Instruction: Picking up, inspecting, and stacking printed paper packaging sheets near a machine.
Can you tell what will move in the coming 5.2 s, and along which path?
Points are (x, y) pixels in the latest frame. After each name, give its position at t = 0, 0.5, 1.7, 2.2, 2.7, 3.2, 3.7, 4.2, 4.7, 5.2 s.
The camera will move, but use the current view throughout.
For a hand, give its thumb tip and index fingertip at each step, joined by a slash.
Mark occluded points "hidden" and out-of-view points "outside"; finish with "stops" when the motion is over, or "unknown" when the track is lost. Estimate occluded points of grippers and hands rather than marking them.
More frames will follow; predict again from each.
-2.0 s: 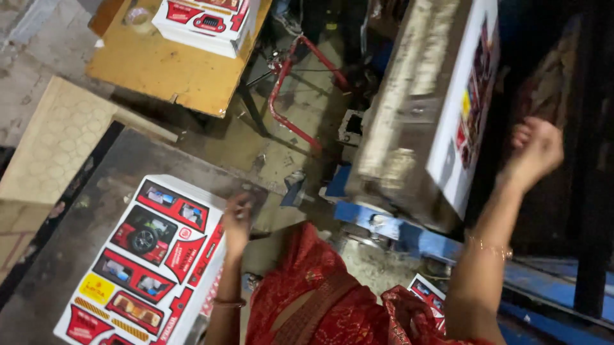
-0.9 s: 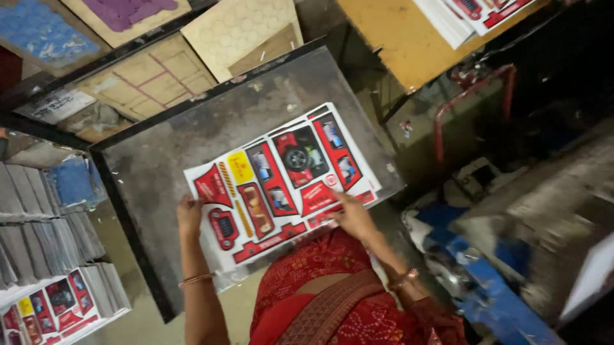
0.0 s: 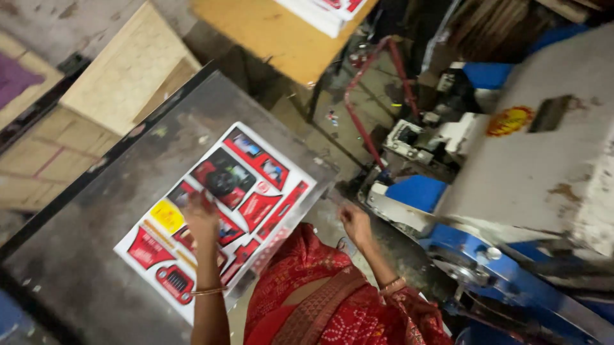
red car-print sheet: (503, 96) (503, 96) (272, 194) (202, 225) (221, 219) (221, 219) (221, 219) hidden hidden hidden
red car-print sheet: hidden hidden hidden hidden hidden (525, 129) (248, 209) (179, 236) (192, 226) (234, 222)
left hand: (211, 198)/(204, 197) (320, 179)/(315, 166) (236, 189)/(229, 184) (141, 269)/(124, 275) (262, 187)/(254, 175) (371, 199)/(369, 192) (159, 242)/(164, 242) (111, 244)/(89, 241) (122, 237)/(108, 236) (269, 184)/(265, 171)
right hand: (344, 215)/(344, 208) outside/(611, 170) (262, 217)/(267, 183) (310, 213)/(312, 198) (514, 216)/(504, 204) (424, 167)/(450, 155) (300, 203)/(297, 191) (285, 226)/(273, 180) (294, 205)/(292, 181) (518, 214)/(501, 215)

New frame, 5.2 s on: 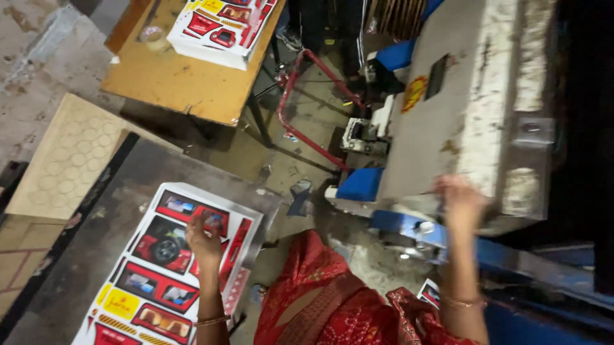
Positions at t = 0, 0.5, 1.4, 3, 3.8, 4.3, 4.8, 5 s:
red car-print sheet: hidden (383, 109) (140, 298) (158, 271) hidden hidden hidden hidden
red car-print sheet: hidden (355, 1) hidden (371, 107) (140, 298) (156, 284) (152, 275) (152, 275)
left hand: (216, 223)/(207, 213) (303, 203)/(298, 194) outside (295, 200)/(293, 193) outside (80, 319)/(83, 313) (164, 244)/(153, 237) (207, 219)/(200, 211)
right hand: (450, 179)/(438, 183) (339, 166)/(357, 147) (232, 250)/(214, 212) (325, 166)/(343, 148) (206, 263)/(198, 232) (240, 237)/(234, 211) (342, 203)/(343, 203) (523, 149)/(503, 158)

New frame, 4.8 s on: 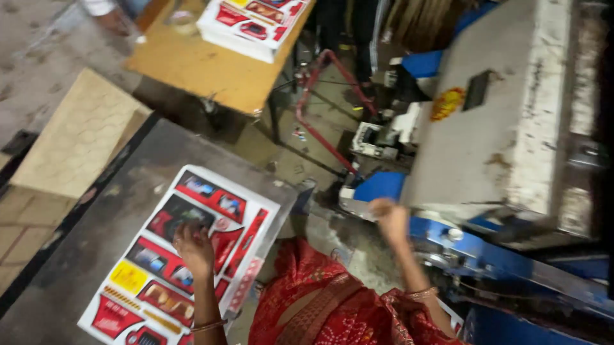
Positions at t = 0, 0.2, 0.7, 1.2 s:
red car-print sheet: hidden hidden (374, 133) (171, 276)
left hand: (201, 231)/(192, 223) (247, 210)/(241, 201) (320, 193)/(315, 184) (114, 324)/(114, 319)
right hand: (377, 206)/(378, 206) (574, 168)/(548, 175) (334, 188)/(344, 166) (244, 247)/(239, 235)

